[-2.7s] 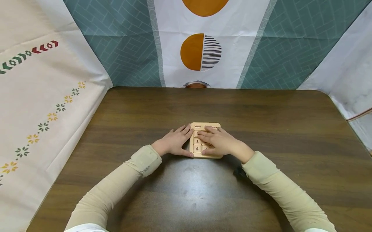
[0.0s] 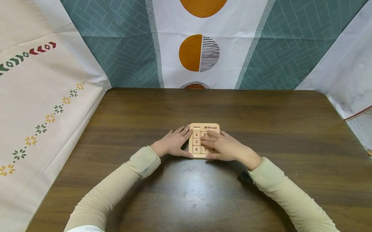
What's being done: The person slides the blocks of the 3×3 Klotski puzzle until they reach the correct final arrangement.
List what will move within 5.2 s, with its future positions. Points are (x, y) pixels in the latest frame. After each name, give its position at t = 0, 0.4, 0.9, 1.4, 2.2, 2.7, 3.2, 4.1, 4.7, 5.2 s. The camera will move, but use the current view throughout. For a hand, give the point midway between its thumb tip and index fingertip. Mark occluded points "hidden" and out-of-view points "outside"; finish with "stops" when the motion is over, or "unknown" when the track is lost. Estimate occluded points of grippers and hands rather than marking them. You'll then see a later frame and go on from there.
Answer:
wooden number 2 tile: (196, 142) (196, 142) (196, 142) (196, 142) (196, 142) (196, 142) (196, 142) (205, 142) stops
wooden number 3 tile: (205, 135) (205, 135) (205, 135) (205, 135) (212, 134) stops
wooden number 5 tile: (212, 134) (212, 134) (213, 135) (213, 142) stops
wooden number 6 tile: hidden (212, 142) (205, 142) (205, 142) (205, 142) (205, 141) (205, 135) stops
right hand: (202, 150) (211, 150) (209, 146) (213, 152) (209, 143) (206, 149) (204, 143) (206, 147) (198, 144) (200, 151)

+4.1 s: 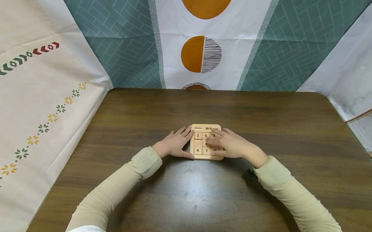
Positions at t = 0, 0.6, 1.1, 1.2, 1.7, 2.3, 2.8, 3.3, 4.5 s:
wooden number 1 tile: (198, 135) (198, 136) (198, 143) stops
wooden number 6 tile: (206, 135) (206, 135) (206, 135) (206, 135) (199, 135) stops
right hand: (207, 149) (199, 146) (201, 152) (203, 148) (200, 144) (204, 149) (207, 145) (212, 151) (212, 151)

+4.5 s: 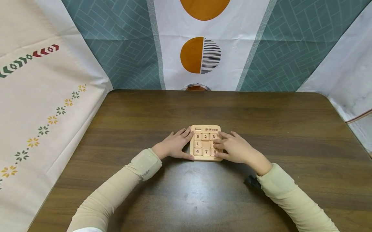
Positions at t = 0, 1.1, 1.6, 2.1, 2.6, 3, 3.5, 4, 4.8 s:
wooden number 4 tile: (198, 151) (198, 151) (198, 151) (198, 151) (198, 151) (198, 151) (198, 152) (206, 151) hidden
wooden number 7 tile: (206, 151) (206, 151) (206, 151) (206, 151) (207, 152) (214, 151) hidden hidden hidden
wooden number 8 tile: (214, 151) (215, 151) (214, 146) (215, 144) (214, 143) (214, 143) (214, 143) (214, 143) hidden
right hand: (212, 152) (215, 158) (214, 155) (214, 152) (211, 158) (215, 161) (200, 165) (206, 162) (198, 156)

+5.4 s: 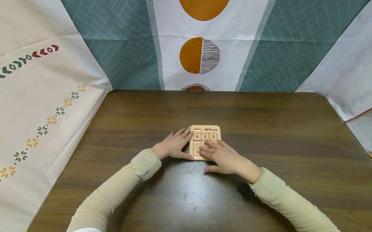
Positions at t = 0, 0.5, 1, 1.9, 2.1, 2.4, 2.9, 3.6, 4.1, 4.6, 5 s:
wooden number 1 tile: (197, 151) (197, 152) (197, 152) (197, 152) (197, 152) (197, 152) (197, 152) (197, 144) stops
wooden number 2 tile: (205, 137) (205, 137) (205, 137) (205, 143) (205, 144) stops
wooden number 4 tile: hidden hidden (206, 152) (206, 152) (206, 152) (206, 152) (206, 152) (206, 152) (206, 151) (198, 151) (197, 151)
wooden number 5 tile: (205, 144) (198, 144) (197, 144) (197, 144) (197, 144) (197, 143) (197, 137) stops
wooden number 6 tile: (197, 137) (197, 137) (197, 137) (199, 137) (205, 136) stops
right hand: (200, 160) (198, 155) (202, 147) (198, 147) (203, 148) (200, 152) (197, 146) (197, 152) (206, 161) (202, 162) (201, 159)

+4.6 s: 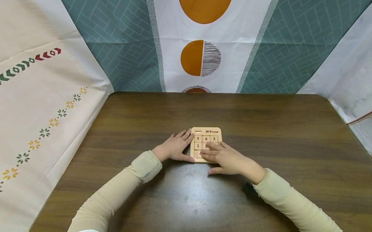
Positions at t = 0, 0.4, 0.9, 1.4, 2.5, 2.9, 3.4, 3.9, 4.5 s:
wooden number 2 tile: (206, 146) (206, 149) (206, 152) stops
wooden number 5 tile: (198, 139) (198, 139) (198, 139) (198, 139) (201, 139) (206, 139) stops
wooden number 6 tile: (206, 139) (206, 139) (206, 139) (206, 139) (206, 147) (206, 147) hidden hidden hidden
right hand: (203, 165) (202, 162) (207, 163) (206, 150) (200, 148) (204, 150) (198, 155) stops

